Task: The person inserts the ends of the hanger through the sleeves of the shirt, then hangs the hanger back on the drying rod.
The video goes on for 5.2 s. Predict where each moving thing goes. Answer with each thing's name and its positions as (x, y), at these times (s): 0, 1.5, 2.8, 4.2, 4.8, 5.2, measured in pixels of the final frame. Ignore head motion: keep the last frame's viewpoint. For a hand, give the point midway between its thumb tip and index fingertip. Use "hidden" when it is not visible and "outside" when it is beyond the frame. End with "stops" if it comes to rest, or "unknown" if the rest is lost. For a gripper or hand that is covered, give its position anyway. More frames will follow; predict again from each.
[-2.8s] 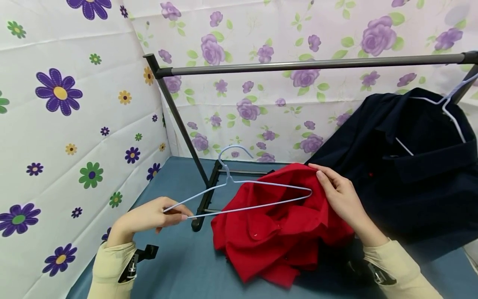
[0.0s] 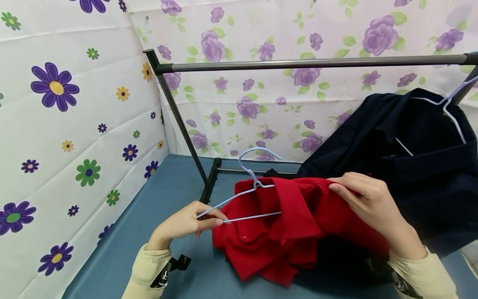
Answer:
light blue wire hanger: (258, 186) (262, 193) (279, 207) (291, 201) (298, 202) (305, 198)
red short-sleeved shirt: (284, 224) (292, 225) (292, 231) stops
left hand: (221, 221) (234, 228) (239, 234) (237, 215) (227, 192) (227, 192)
right hand: (324, 187) (341, 183) (301, 208) (299, 203) (304, 202) (311, 198)

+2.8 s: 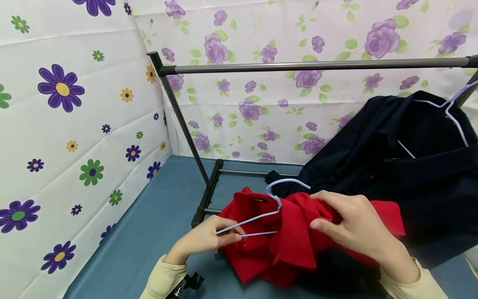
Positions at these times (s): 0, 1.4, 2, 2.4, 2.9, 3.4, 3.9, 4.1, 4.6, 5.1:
light blue wire hanger: (280, 208) (292, 202) (299, 204) (306, 200) (303, 198) (304, 193) (314, 186) (316, 185) (314, 193) (313, 194)
left hand: (240, 235) (238, 216) (229, 193) (228, 193) (245, 203) (244, 208) (238, 205) (236, 205) (223, 196) (218, 191)
right hand: (302, 210) (300, 204) (305, 203) (312, 200) (311, 197) (313, 193) (321, 186) (323, 185) (325, 194) (323, 195)

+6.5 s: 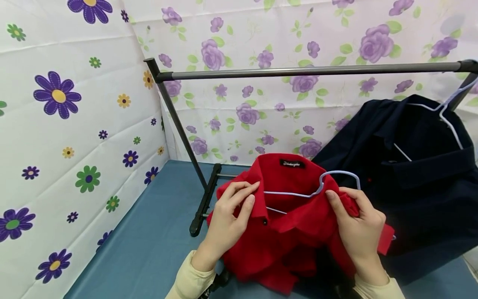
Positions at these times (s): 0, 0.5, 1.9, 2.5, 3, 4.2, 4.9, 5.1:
light blue wire hanger: (317, 193) (304, 197) (320, 204) (327, 201) (323, 202) (295, 206) (269, 193) (268, 195)
red short-sleeved shirt: (285, 226) (284, 230) (284, 236) (286, 239) (287, 238) (280, 239) stops
left hand: (254, 191) (265, 200) (245, 206) (246, 210) (256, 210) (264, 209) (241, 202) (238, 204)
right hand: (327, 189) (315, 193) (326, 199) (335, 196) (330, 197) (315, 201) (355, 191) (359, 192)

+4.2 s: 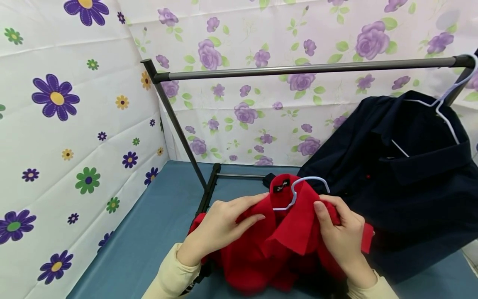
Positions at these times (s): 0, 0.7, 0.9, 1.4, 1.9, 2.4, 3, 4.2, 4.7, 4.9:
light blue wire hanger: (293, 203) (266, 191) (265, 193) (247, 190) (246, 189) (256, 193) (261, 192) (258, 190) (242, 169) (231, 156)
red short-sleeved shirt: (278, 237) (275, 234) (275, 236) (271, 234) (269, 232) (273, 236) (273, 238) (271, 241) (265, 230) (258, 217)
left hand: (262, 207) (238, 201) (236, 202) (222, 199) (221, 200) (230, 201) (229, 202) (200, 220) (186, 209) (179, 202)
right hand: (313, 199) (352, 188) (356, 189) (372, 189) (370, 189) (338, 204) (345, 219) (338, 207) (347, 198) (347, 197)

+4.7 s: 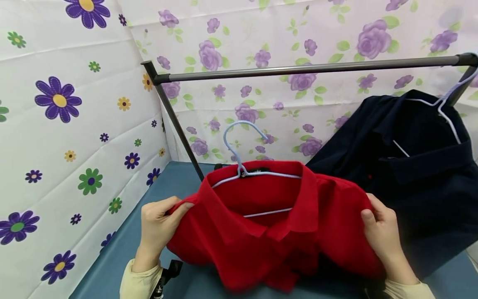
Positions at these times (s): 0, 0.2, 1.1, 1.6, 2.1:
light blue wire hanger: (242, 170) (232, 157) (190, 102) (176, 99) hidden
red short-sleeved shirt: (265, 231) (258, 218) (241, 180) (226, 179) hidden
left hand: (186, 210) (179, 203) (153, 166) (144, 161) unknown
right hand: (348, 198) (348, 198) (318, 217) (312, 228) unknown

